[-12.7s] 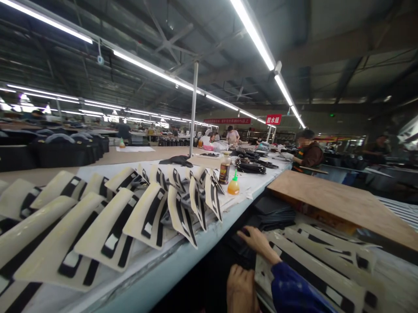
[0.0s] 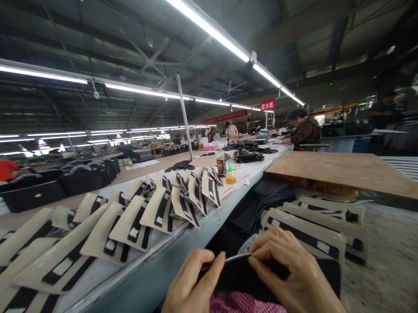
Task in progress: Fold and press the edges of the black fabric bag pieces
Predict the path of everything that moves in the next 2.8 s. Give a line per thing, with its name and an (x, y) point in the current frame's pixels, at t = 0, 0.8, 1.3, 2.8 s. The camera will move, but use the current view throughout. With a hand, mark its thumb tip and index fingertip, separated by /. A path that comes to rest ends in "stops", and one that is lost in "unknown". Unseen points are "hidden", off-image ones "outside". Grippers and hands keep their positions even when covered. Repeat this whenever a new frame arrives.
black fabric bag piece with cream backing: (251, 274) (233, 262) (226, 251) (258, 267)
right hand: (254, 252)/(258, 269) (256, 266)/(247, 248) (245, 225)/(247, 209) (294, 248)/(292, 239)

